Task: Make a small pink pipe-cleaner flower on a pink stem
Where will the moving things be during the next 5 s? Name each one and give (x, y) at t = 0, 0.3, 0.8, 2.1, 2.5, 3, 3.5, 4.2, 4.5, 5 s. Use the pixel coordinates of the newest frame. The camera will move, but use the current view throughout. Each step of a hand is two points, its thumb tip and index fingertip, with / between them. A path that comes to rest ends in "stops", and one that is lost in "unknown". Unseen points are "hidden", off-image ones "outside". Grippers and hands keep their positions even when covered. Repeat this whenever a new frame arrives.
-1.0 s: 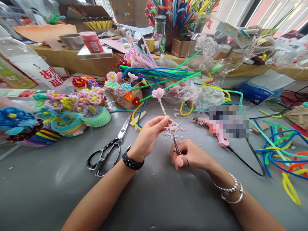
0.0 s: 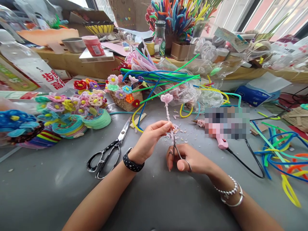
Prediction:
pink pipe-cleaner flower with stem: (167, 112) (162, 110) (166, 113) (162, 110) (162, 110) (163, 111) (158, 111) (162, 112) (163, 112) (157, 111)
left hand: (171, 124)/(174, 129) (167, 122)/(170, 125) (171, 124)/(174, 127) (168, 122)/(170, 124) (168, 122)/(171, 123) (170, 124)/(172, 125) (166, 121)/(168, 121) (171, 123)/(170, 130) (171, 123)/(170, 130) (165, 121)/(165, 124)
right hand: (180, 167)/(171, 171) (172, 160)/(173, 170) (179, 165)/(173, 170) (170, 157)/(176, 167) (173, 157)/(173, 168) (174, 156)/(173, 167) (170, 148)/(179, 165) (178, 156)/(177, 159) (172, 164)/(176, 163) (169, 157)/(176, 167)

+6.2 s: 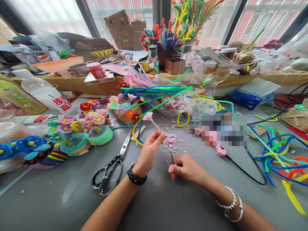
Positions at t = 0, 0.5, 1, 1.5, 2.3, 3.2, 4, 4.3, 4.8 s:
small silver scissors: (173, 160) (172, 158) (171, 157) (169, 157) (175, 155) (176, 153) (174, 158) stops
right hand: (168, 168)/(173, 181) (170, 170)/(171, 179) (164, 164)/(174, 177) (165, 165)/(170, 179) (171, 168)/(175, 171) (171, 161)/(176, 173) (173, 172)/(174, 181) (173, 172)/(175, 182) (172, 172)/(176, 183)

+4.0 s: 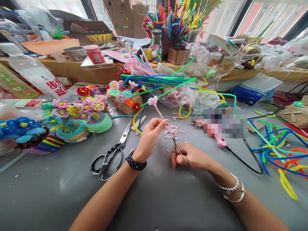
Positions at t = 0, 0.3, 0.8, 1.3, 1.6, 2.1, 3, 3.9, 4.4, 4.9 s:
right hand: (176, 158)/(174, 169) (176, 158)/(175, 170) (174, 158)/(176, 171) (171, 154)/(181, 169) (174, 157)/(179, 168) (174, 157)/(177, 167) (172, 154)/(177, 169) (170, 153)/(178, 168) (168, 159)/(175, 159) (166, 155)/(181, 150)

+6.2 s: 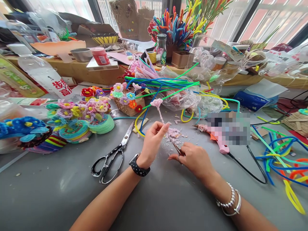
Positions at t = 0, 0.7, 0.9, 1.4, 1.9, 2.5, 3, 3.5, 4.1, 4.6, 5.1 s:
pink pipe-cleaner flower with stem: (161, 116) (165, 122) (166, 122) (162, 118) (164, 120) (167, 120) (177, 130) (170, 124) (180, 129) (178, 131) (179, 132)
small silver scissors: (177, 149) (185, 147) (184, 146) (191, 145) (194, 133) (187, 138) (184, 146) (183, 137) (182, 147) (181, 144) (181, 143)
left hand: (169, 125)/(166, 133) (172, 127)/(173, 134) (172, 127)/(172, 134) (170, 125)/(169, 131) (171, 128)/(168, 134) (175, 128)/(175, 135) (183, 141)/(181, 149) (175, 130)/(177, 136) (182, 138)/(181, 147) (182, 139)/(180, 150) (182, 138)/(179, 145)
right hand: (169, 157)/(182, 158) (192, 142)/(190, 170) (191, 139)/(185, 169) (199, 136)/(186, 168) (202, 129)/(181, 148) (188, 136)/(175, 155) (187, 159)/(177, 171) (180, 142)/(177, 153) (187, 157)/(172, 160) (180, 150)/(176, 160) (181, 151)/(177, 161)

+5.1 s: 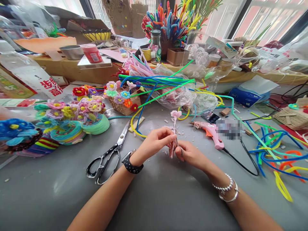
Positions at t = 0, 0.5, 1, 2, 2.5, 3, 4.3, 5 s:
right hand: (176, 148)/(173, 159) (181, 151)/(172, 157) (183, 150)/(176, 159) (179, 153)/(172, 158) (175, 149)/(177, 160) (171, 147)/(179, 160) (179, 148)/(179, 159) (174, 145)/(181, 158)

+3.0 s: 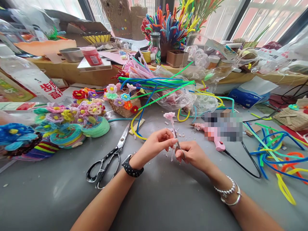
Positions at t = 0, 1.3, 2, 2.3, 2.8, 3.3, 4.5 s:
left hand: (179, 140)/(173, 142) (179, 142)/(173, 146) (179, 143)/(173, 147) (179, 142)/(174, 144) (180, 143)/(175, 146) stops
right hand: (172, 150)/(180, 162) (180, 152)/(180, 161) (175, 148)/(183, 161) stops

